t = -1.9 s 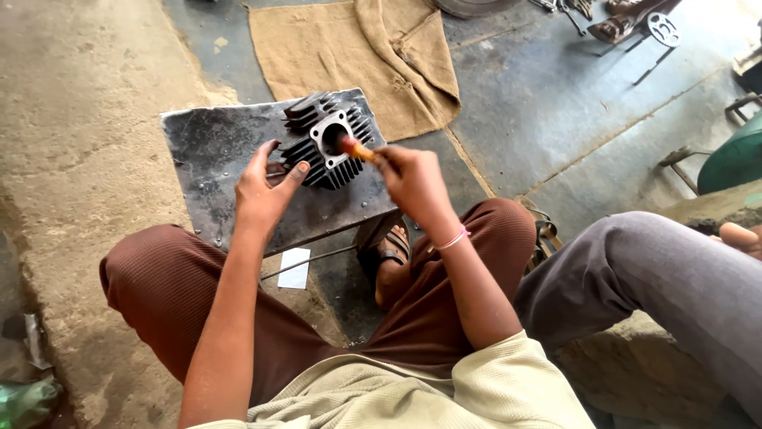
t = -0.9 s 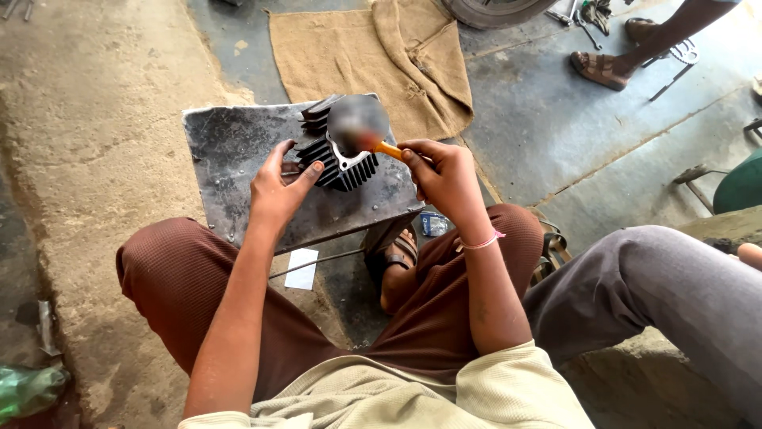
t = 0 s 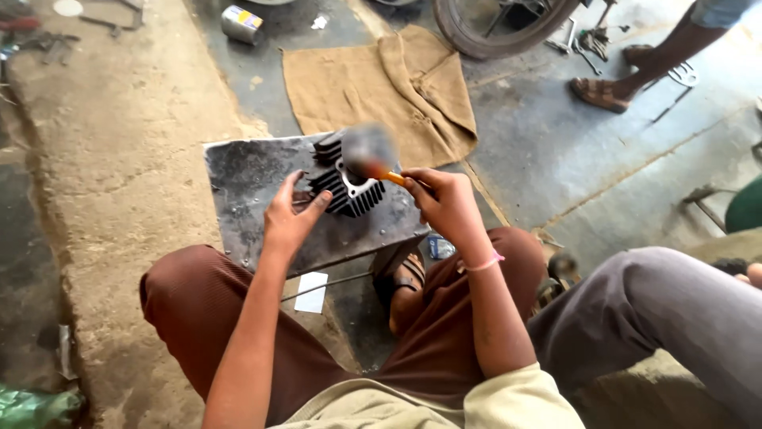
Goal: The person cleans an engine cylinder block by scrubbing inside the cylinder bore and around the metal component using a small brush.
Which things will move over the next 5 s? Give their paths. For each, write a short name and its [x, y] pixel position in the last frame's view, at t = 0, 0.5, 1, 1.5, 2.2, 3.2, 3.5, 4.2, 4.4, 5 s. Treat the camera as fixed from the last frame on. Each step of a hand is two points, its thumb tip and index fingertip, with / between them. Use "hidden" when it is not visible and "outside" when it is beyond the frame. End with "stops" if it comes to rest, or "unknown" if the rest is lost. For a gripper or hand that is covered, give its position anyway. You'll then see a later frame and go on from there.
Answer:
small brush with red and yellow handle: [382, 173] [379, 192] [387, 177] [389, 173] [390, 174] [374, 194] [382, 195] [382, 178] [385, 180] [384, 186]
left hand: [330, 199]/[302, 174] [329, 196]/[299, 173] [330, 196]/[300, 174] [328, 196]/[300, 175] [328, 191]/[302, 172] [327, 196]/[302, 176] [324, 200]/[299, 180] [480, 309]/[482, 251] outside/[724, 424] outside/[574, 382]
right hand: [407, 187]/[401, 178] [399, 207]/[399, 196] [409, 197]/[407, 187] [404, 194]/[398, 180] [412, 191]/[401, 175] [400, 206]/[388, 190] [405, 205]/[396, 192] [403, 198]/[395, 181] stops

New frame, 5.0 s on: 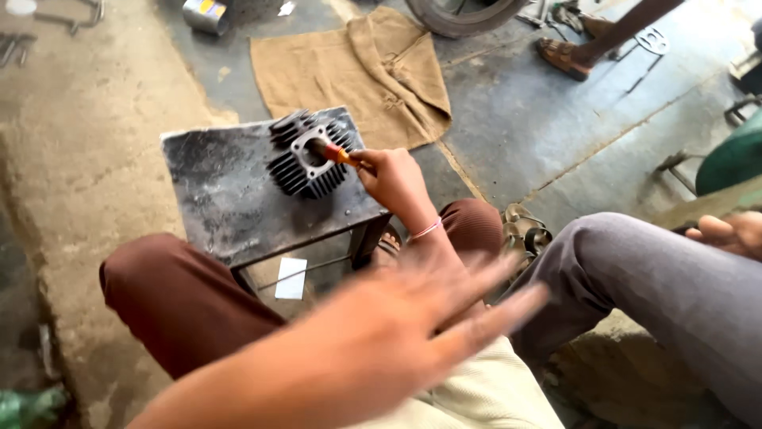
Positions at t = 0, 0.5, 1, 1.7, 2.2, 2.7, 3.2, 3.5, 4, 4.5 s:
small brush with red and yellow handle: [339, 156] [343, 159] [330, 159] [332, 164] [330, 166] [337, 157] [334, 151] [327, 155] [329, 169] [335, 163]
left hand: [420, 388]/[488, 315] [294, 181]/[283, 150] [277, 163]/[268, 150] [270, 163]/[265, 153] [275, 170]/[264, 162] [279, 169]/[274, 166] [280, 168]/[272, 166] [278, 168]/[270, 165] [277, 166]/[263, 158] [274, 166]/[259, 159]
right hand: [358, 165]/[348, 153] [358, 173]/[349, 161] [355, 177]/[342, 160] [356, 181]/[343, 165] [353, 184]/[339, 168] [358, 173]/[350, 162] [350, 169]/[341, 157] [348, 177]/[337, 162] [355, 186]/[344, 167] [358, 181]/[349, 164]

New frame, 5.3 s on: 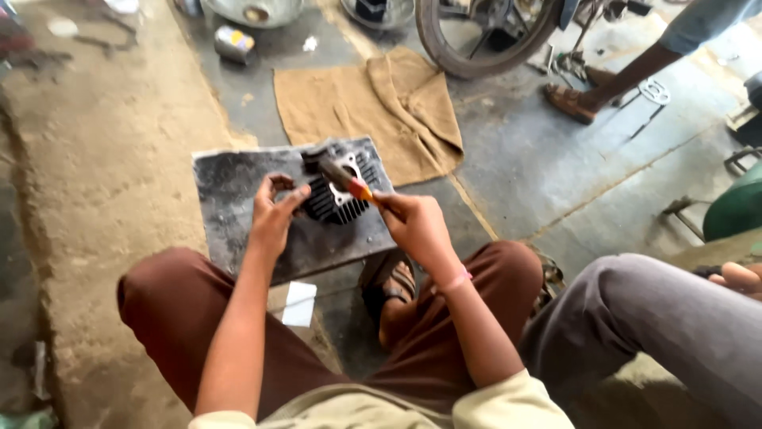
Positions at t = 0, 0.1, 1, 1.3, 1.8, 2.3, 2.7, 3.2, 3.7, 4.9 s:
small brush with red and yellow handle: [361, 191] [371, 188] [380, 194] [370, 183] [377, 178] [364, 199] [367, 178] [354, 199] [364, 185] [361, 188]
left hand: [306, 189]/[291, 182] [307, 189]/[292, 181] [303, 183]/[286, 176] [303, 182]/[286, 175] [303, 184]/[287, 177] [303, 183]/[287, 177] [301, 185]/[286, 177] [303, 190]/[288, 180] [308, 192]/[291, 183] [337, 204]/[297, 169]
right hand: [384, 209]/[379, 193] [387, 208]/[382, 192] [401, 207]/[394, 192] [386, 202]/[378, 186] [400, 195]/[393, 180] [390, 213]/[379, 200] [387, 204]/[376, 187] [384, 211]/[371, 196] [383, 201]/[375, 190] [373, 200]/[370, 190]

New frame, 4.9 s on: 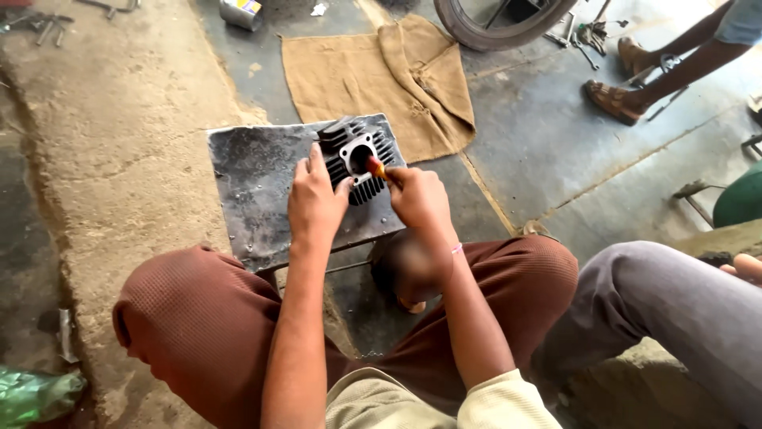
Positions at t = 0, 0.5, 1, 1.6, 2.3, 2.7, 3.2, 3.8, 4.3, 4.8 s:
left hand: [351, 182]/[310, 144] [354, 188]/[314, 145] [354, 190]/[316, 145] [355, 190]/[318, 143] [354, 184]/[315, 142] [346, 184]/[311, 145] [348, 189]/[317, 146] [332, 187]/[309, 153] [312, 163]/[294, 139] [306, 160]/[293, 139]
right hand: [389, 180]/[386, 169] [385, 183]/[381, 171] [384, 180]/[380, 167] [395, 168]/[390, 157] [394, 172]/[391, 161] [402, 189]/[395, 182] [388, 193]/[382, 188] [402, 187]/[397, 172] [401, 175]/[397, 161] [391, 181]/[386, 165]

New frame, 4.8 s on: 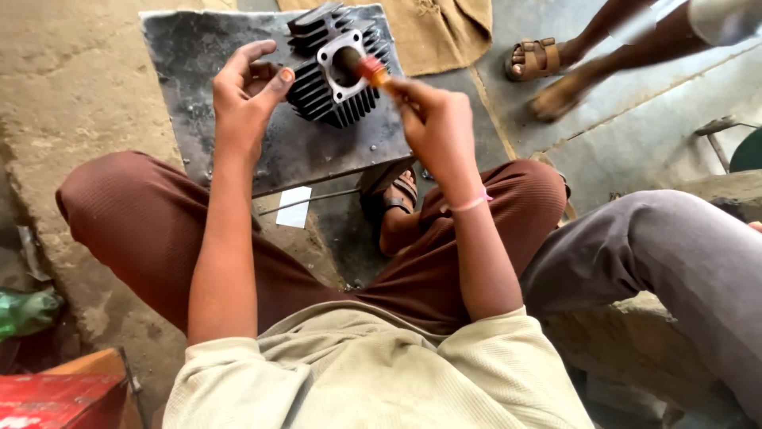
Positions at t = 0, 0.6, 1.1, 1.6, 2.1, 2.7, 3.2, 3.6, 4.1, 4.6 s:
small brush with red and yellow handle: [374, 73] [380, 80] [364, 95] [366, 95] [372, 87] [374, 92] [380, 95] stops
left hand: [290, 73]/[274, 44] [287, 74]/[273, 48] [266, 57]/[275, 56] [264, 56]/[273, 54] [266, 56]/[274, 59] [264, 59]/[270, 57] [258, 71]/[265, 68] [264, 73]/[270, 71] [267, 73]/[271, 71] [267, 79]/[270, 76]
right hand: [391, 106]/[386, 85] [398, 113]/[391, 91] [393, 112]/[388, 92] [394, 112]/[391, 94] [395, 109]/[390, 90] [398, 113]/[395, 94] [399, 117]/[395, 97] [395, 123]/[390, 108] [396, 120]/[390, 106] [389, 127]/[380, 112]

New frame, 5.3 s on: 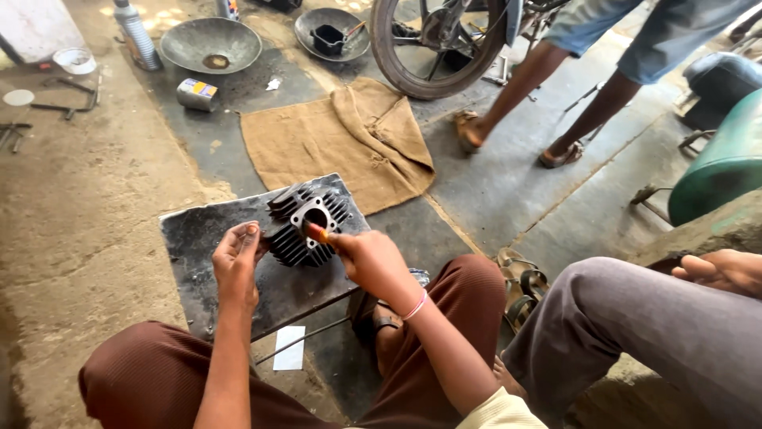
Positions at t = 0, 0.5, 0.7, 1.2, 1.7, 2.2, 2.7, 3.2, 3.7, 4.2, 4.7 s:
small brush with red and yellow handle: [319, 235] [328, 222] [317, 230] [328, 231] [335, 222] [341, 225] [339, 222] [320, 230] [333, 217] [323, 231] [335, 219]
right hand: [345, 247]/[333, 238] [344, 237]/[336, 227] [337, 245]/[329, 233] [347, 237]/[341, 228] [352, 237]/[345, 230] [366, 247]/[358, 230] [358, 243]/[354, 227] [346, 245]/[341, 231] [350, 235]/[349, 221] [347, 244]/[343, 231] [353, 238]/[350, 224]

